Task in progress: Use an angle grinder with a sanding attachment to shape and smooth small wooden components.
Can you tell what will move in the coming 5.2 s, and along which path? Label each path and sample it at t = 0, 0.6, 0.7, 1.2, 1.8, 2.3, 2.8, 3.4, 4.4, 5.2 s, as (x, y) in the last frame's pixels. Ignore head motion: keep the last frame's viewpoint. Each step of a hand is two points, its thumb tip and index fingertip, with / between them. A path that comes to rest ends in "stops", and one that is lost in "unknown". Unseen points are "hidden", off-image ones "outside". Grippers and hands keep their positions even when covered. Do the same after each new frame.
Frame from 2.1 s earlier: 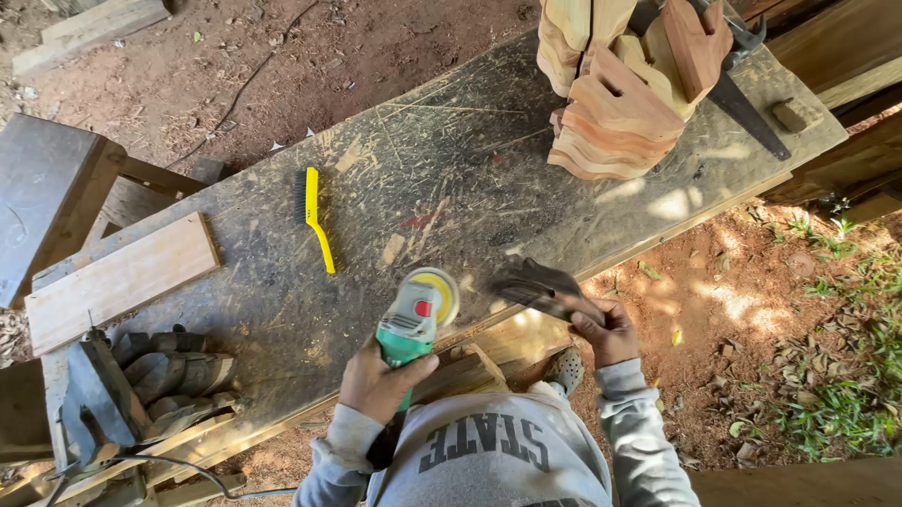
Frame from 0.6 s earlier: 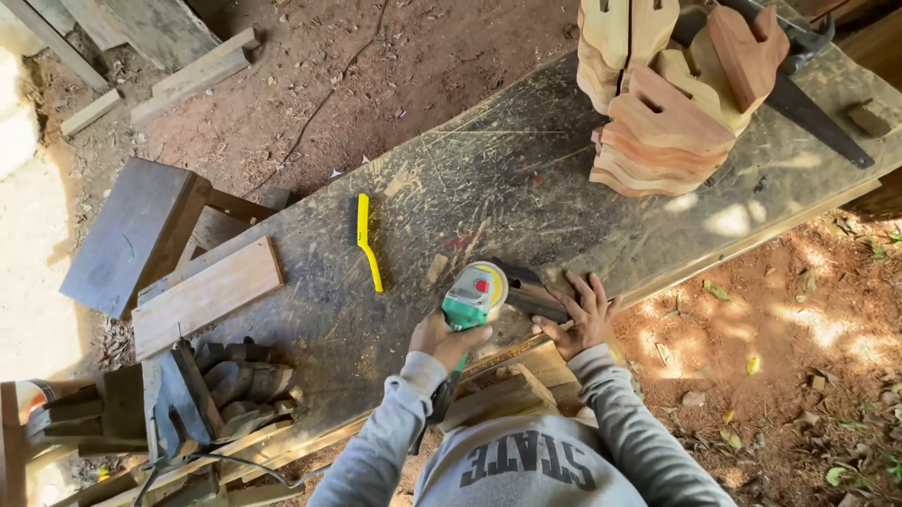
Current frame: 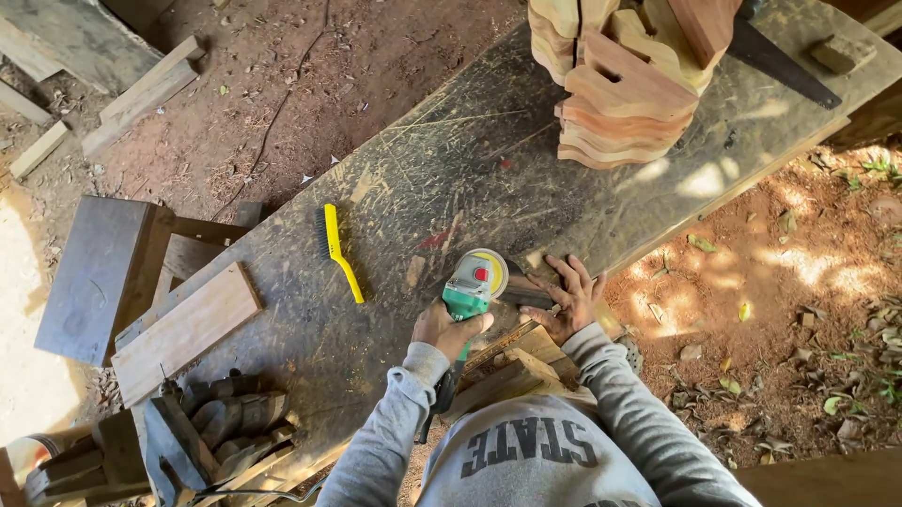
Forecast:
green angle grinder with yellow sanding disc: (469, 292) (493, 301) (497, 302) (514, 312) (494, 302) (468, 292) (469, 285) (499, 296) (480, 302) (512, 316)
dark slotted wooden piece: (524, 290) (538, 295) (539, 297) (488, 275) (537, 296) (523, 288) (521, 289) (541, 298) (527, 295) (486, 273)
left hand: (500, 322)/(471, 313) (528, 329)/(488, 319) (529, 333)/(489, 321) (540, 342)/(501, 332) (529, 330)/(490, 318) (502, 326)/(468, 317) (505, 316)/(475, 310) (532, 325)/(496, 312) (506, 334)/(472, 326) (537, 348)/(494, 340)

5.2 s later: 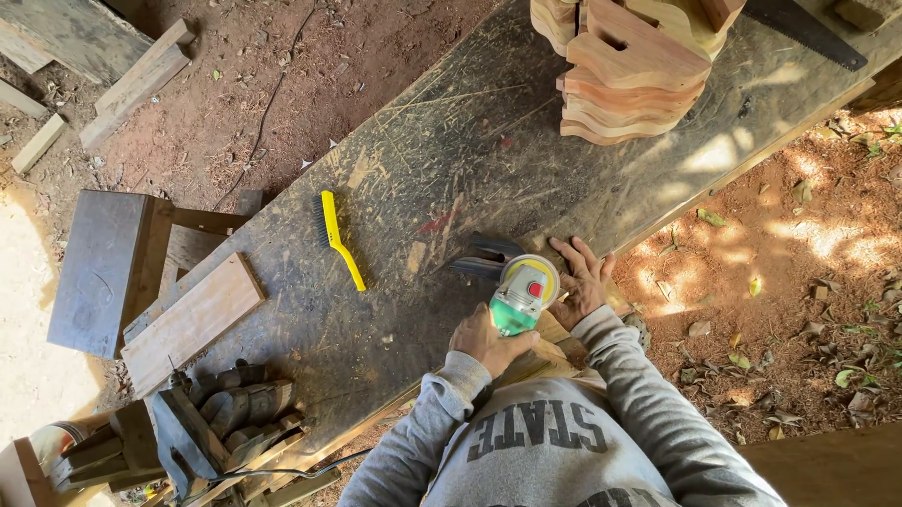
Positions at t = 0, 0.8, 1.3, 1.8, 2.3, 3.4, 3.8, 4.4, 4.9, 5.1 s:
green angle grinder with yellow sanding disc: (519, 303) (482, 290) (464, 285) (442, 282) (416, 293) (482, 305) (508, 310) (429, 298) (477, 299) (459, 292)
dark slotted wooden piece: (490, 259) (531, 281) (523, 273) (515, 269) (508, 272) (524, 272) (490, 259) (510, 265) (528, 277) (517, 277)
left hand: (545, 335)/(500, 327) (511, 319)/(475, 312) (493, 317)/(460, 312) (482, 308)/(449, 305) (453, 314)/(424, 309) (514, 331)/(477, 325) (535, 338)/(496, 328) (467, 321)/(436, 320) (508, 325)/(477, 317) (499, 309)/(466, 304)

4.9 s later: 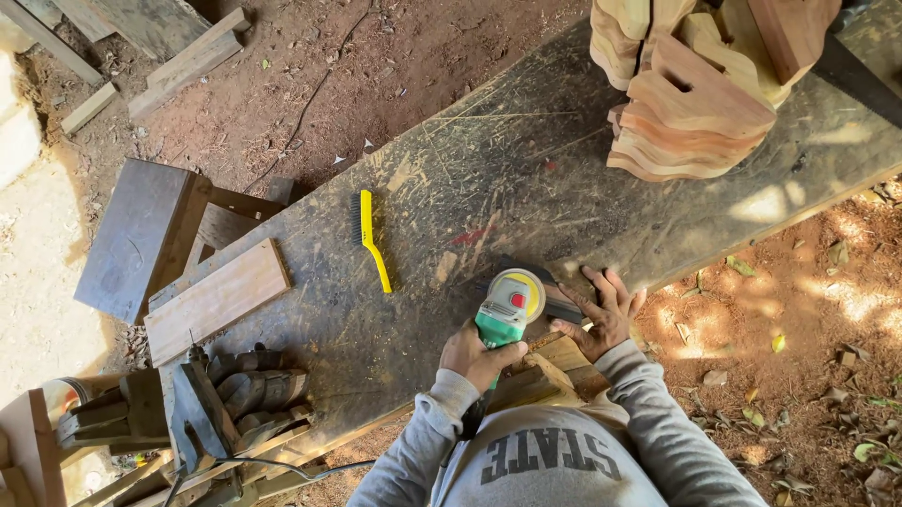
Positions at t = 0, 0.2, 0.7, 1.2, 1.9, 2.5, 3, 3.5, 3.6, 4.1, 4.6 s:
green angle grinder with yellow sanding disc: (505, 315) (487, 306) (486, 295) (499, 294) (535, 318) (405, 380) (407, 395) (408, 410) (408, 403) (418, 385) (476, 298)
dark slotted wooden piece: (555, 300) (545, 298) (545, 294) (551, 294) (508, 276) (580, 271) (632, 287) (573, 303) (543, 296) (529, 293) (538, 286)
left hand: (534, 347)/(501, 333) (527, 329)/(491, 319) (522, 326)/(488, 317) (531, 329)/(498, 318) (566, 353)/(523, 334) (432, 407)/(424, 397) unknown
right hand: (550, 323)/(561, 285) (550, 324)/(562, 286) (551, 322)/(562, 284) (551, 321)/(561, 282) (552, 323)/(565, 287) (592, 310)/(617, 272) (640, 325)/(680, 289) (604, 338)/(591, 324) (586, 316)/(561, 331) (554, 338)/(590, 290) (554, 306)/(571, 277)

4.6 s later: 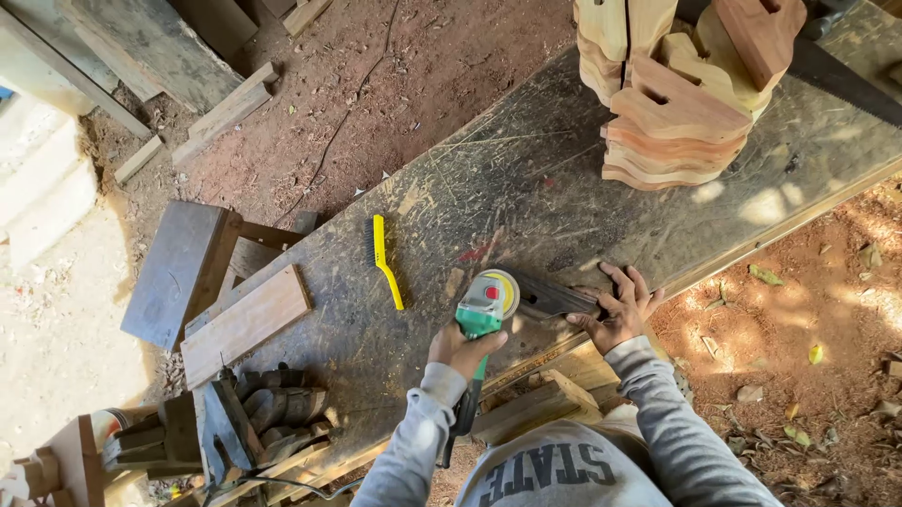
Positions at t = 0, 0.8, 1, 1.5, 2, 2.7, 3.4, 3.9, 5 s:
green angle grinder with yellow sanding disc: (482, 310) (502, 304) (510, 306) (538, 308) (549, 308) (536, 302) (496, 286) (510, 295) (552, 312)
dark slotted wooden piece: (544, 297) (560, 298) (566, 300) (513, 279) (515, 280) (579, 300) (554, 294) (563, 297) (520, 277)
left hand: (517, 340)/(485, 326) (539, 338)/(507, 329) (540, 342)/(510, 332) (563, 345)/(529, 330) (574, 347)/(538, 331) (560, 338)/(527, 325) (530, 320)/(500, 312) (541, 332)/(510, 321) (574, 348)/(538, 332)

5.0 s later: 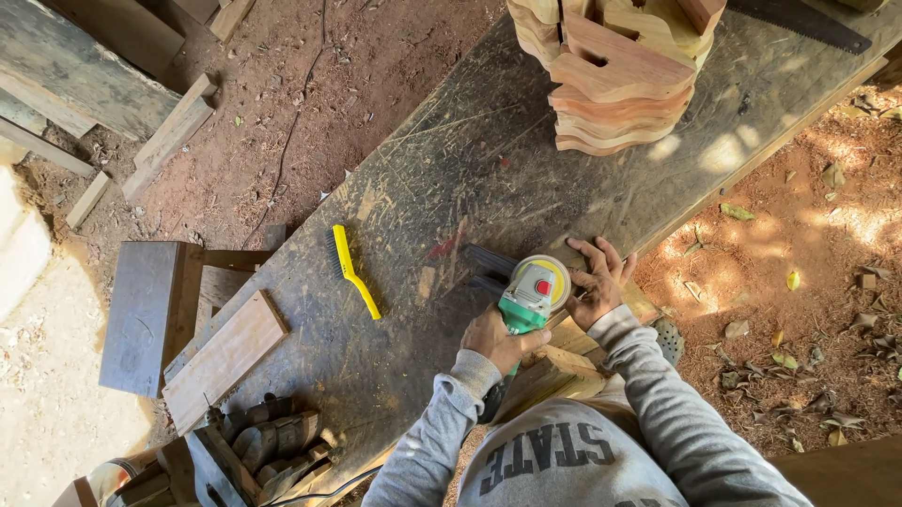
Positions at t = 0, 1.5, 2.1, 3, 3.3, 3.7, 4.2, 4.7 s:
green angle grinder with yellow sanding disc: (528, 301) (459, 283) (493, 295) (526, 300) (527, 300) (518, 295) (501, 287) (491, 284)
dark slotted wooden piece: (493, 269) (525, 282) (545, 285) (490, 272) (490, 272) (484, 268) (549, 284) (542, 285)
left hand: (555, 336)/(519, 323) (498, 311)/(472, 309) (525, 331)/(495, 321) (556, 335)/(518, 324) (555, 331)/(520, 322) (548, 328)/(512, 319) (526, 321)/(495, 315) (520, 318)/(492, 310)

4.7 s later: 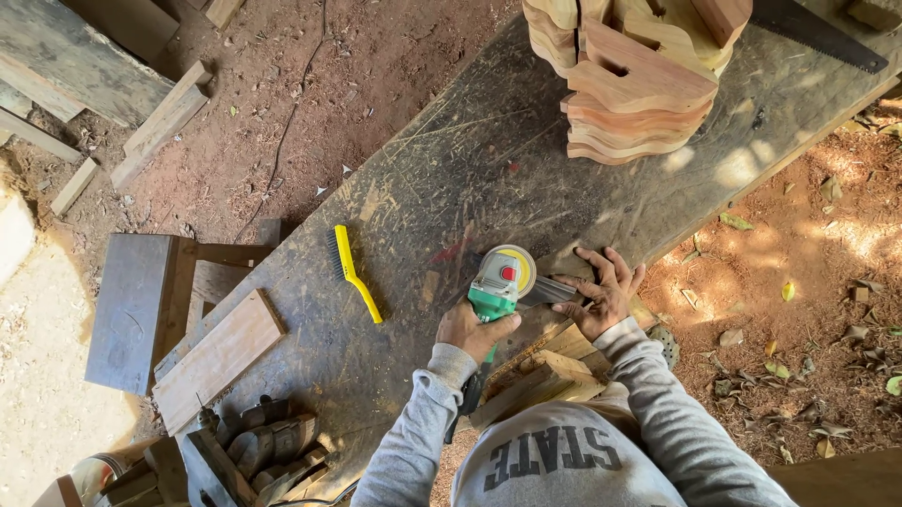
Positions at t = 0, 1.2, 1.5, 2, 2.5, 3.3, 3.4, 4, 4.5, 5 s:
green angle grinder with yellow sanding disc: (496, 289) (446, 271) (477, 289) (529, 311) (504, 302) (466, 282) (463, 280) (449, 284) (505, 319) (485, 315)
dark slotted wooden piece: (547, 290) (526, 287) (536, 290) (494, 275) (552, 291) (530, 287) (530, 287) (527, 285) (541, 283) (532, 281)
left hand: (526, 323)/(496, 314) (484, 296)/(454, 297) (518, 323)/(486, 312) (555, 348)/(515, 336) (536, 333)/(497, 326) (505, 313)/(474, 309) (504, 310)/(472, 307) (493, 309)/(461, 307) (533, 350)/(496, 342) (518, 341)/(480, 337)

